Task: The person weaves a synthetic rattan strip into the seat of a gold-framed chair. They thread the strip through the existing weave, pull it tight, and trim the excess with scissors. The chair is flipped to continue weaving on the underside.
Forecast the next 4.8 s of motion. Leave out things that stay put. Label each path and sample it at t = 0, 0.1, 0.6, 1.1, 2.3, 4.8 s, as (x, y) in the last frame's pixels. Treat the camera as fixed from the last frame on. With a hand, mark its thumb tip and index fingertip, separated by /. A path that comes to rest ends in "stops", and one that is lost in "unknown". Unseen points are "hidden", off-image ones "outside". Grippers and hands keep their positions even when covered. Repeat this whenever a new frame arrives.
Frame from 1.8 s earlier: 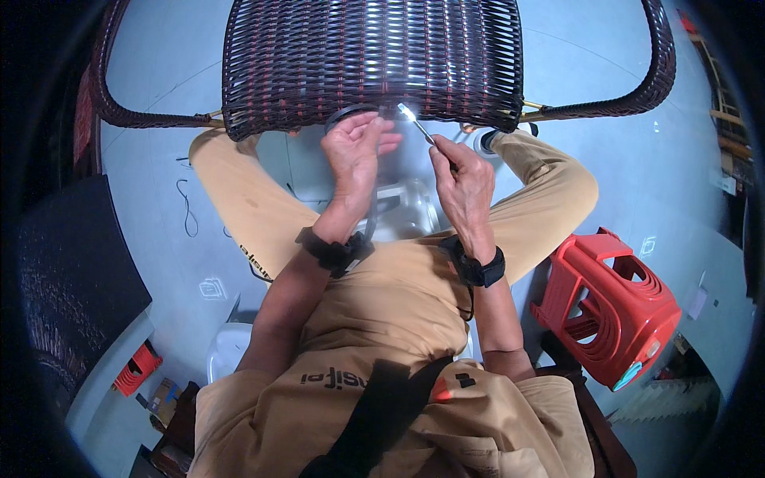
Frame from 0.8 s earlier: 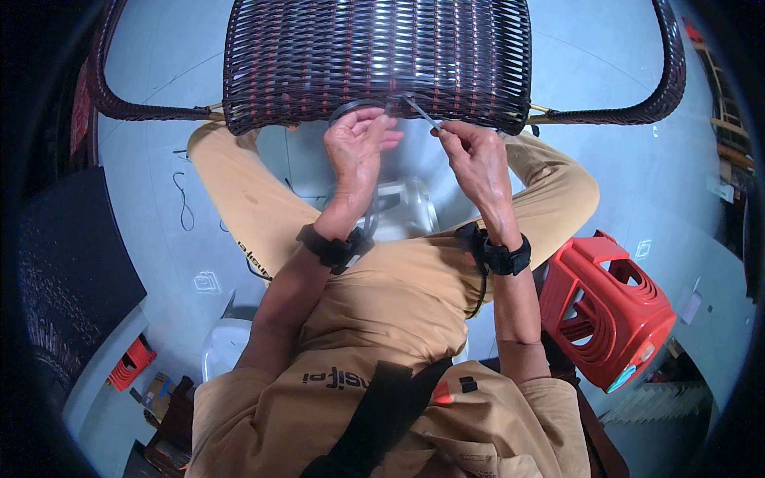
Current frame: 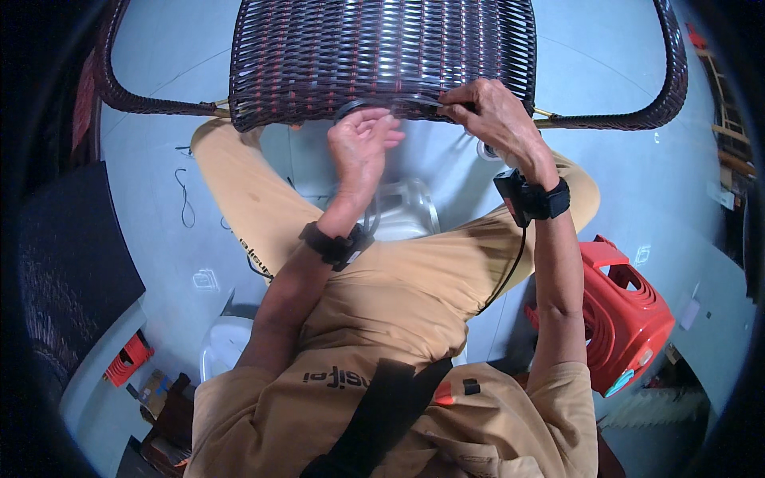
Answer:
metal weaving tool with black and yellow handle: (441, 105) (442, 105) (442, 108) (443, 114) (487, 84) hidden
dark synthetic rattan strip: (375, 215) (375, 215) (379, 215) (388, 215) (411, 87) (657, 63)
left hand: (390, 115)/(387, 112) (390, 115)/(387, 112) (390, 114)/(387, 112) (394, 104)/(392, 104) (364, 127)/(365, 116) (430, 30)/(439, 42)
right hand: (450, 107)/(441, 103) (451, 107)/(442, 104) (454, 111)/(444, 106) (453, 118)/(447, 113) (456, 69)/(456, 68) unknown

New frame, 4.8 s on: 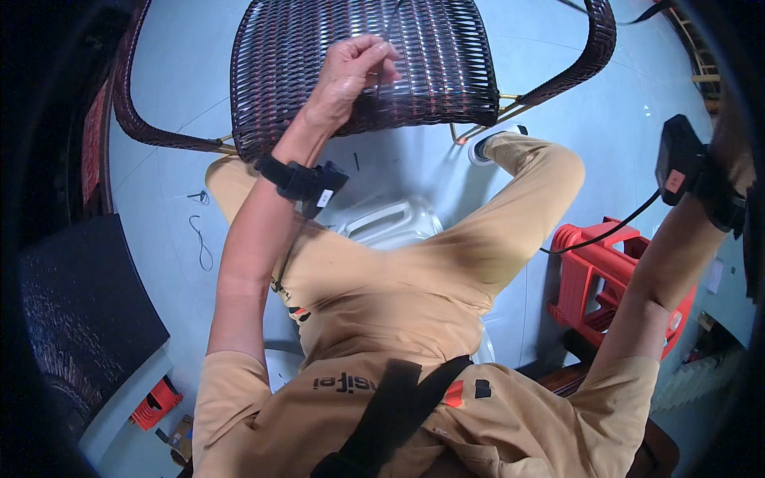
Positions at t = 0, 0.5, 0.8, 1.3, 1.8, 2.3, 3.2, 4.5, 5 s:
metal weaving tool with black and yellow handle: hidden hidden hidden (634, 64) (523, 108) (411, 145) (405, 140) stops
dark synthetic rattan strip: (586, 12) (545, 92) (516, 184) (494, 201) (408, 251) (340, 259) (330, 262) stops
left hand: (389, 47)/(399, 56) (371, 109)/(373, 94) (371, 105)/(373, 99) (384, 96)/(388, 95) (361, 130)/(370, 123) (351, 116)/(357, 113) (360, 130)/(362, 125) (359, 125)/(365, 125) (354, 117)/(359, 115)

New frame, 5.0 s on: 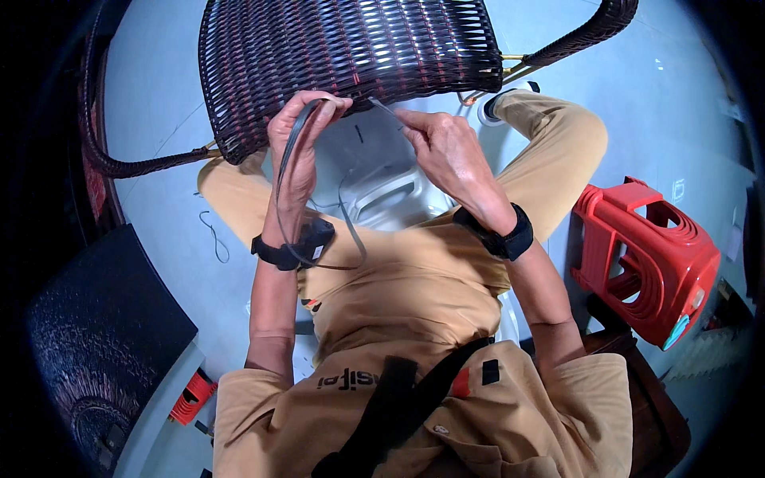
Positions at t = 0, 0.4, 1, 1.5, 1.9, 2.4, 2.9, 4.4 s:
metal weaving tool with black and yellow handle: (396, 115) (391, 112) (435, 113) (469, 116) (463, 113) (413, 132) (412, 113) (405, 117)
dark synthetic rattan strip: (323, 265) (298, 248) (438, 163) outside outside outside outside (459, 98)
left hand: (333, 102)/(339, 98) (339, 88)/(346, 87) (355, 44)/(361, 49) (363, 31)/(365, 41) (358, 32)/(362, 38) (358, 35)/(363, 38) (355, 35)/(357, 40) (359, 81)/(360, 69)
right hand: (412, 128)/(400, 117) (408, 123)/(398, 120) (405, 124)/(395, 113) (445, 128)/(447, 115) (438, 121)/(436, 112) (414, 143)/(415, 130) (425, 124)/(417, 109) (415, 122)/(415, 125)

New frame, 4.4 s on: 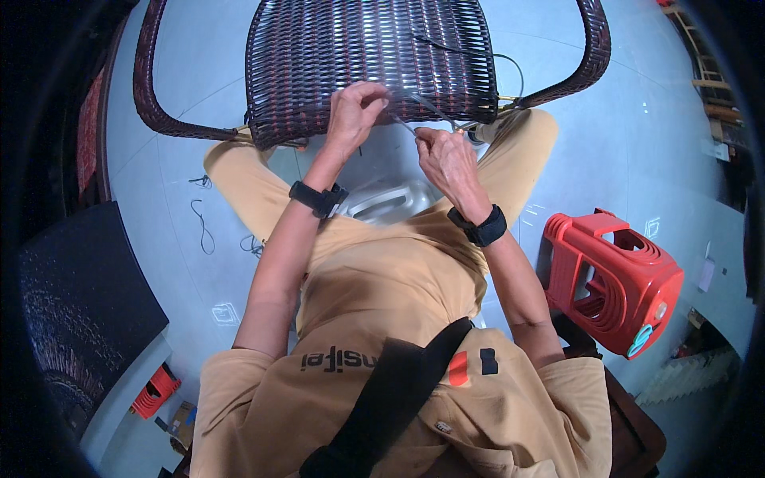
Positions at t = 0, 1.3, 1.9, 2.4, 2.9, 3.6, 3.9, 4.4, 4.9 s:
metal weaving tool with black and yellow handle: (416, 135) (413, 136) (409, 129) (408, 128) (419, 138) (459, 123) (473, 144) (454, 159) (433, 133)
dark synthetic rattan strip: (460, 125) (459, 132) (500, 114) (501, 118) (511, 107) (487, 48) (396, 52) outside (298, 189)
left hand: (383, 100)/(386, 90) (382, 98)/(373, 100) (386, 101)/(379, 103) (393, 96)/(386, 98) (393, 93)/(386, 100) (397, 68)/(399, 68) (391, 7)/(401, 2) unknown
right hand: (424, 140)/(422, 143) (422, 139)/(416, 143) (418, 133)/(411, 133) (420, 138)/(413, 135) (425, 144)/(424, 141) (436, 126)/(434, 119) (451, 148)/(449, 142) (440, 163)/(438, 157) (438, 137)/(429, 120)

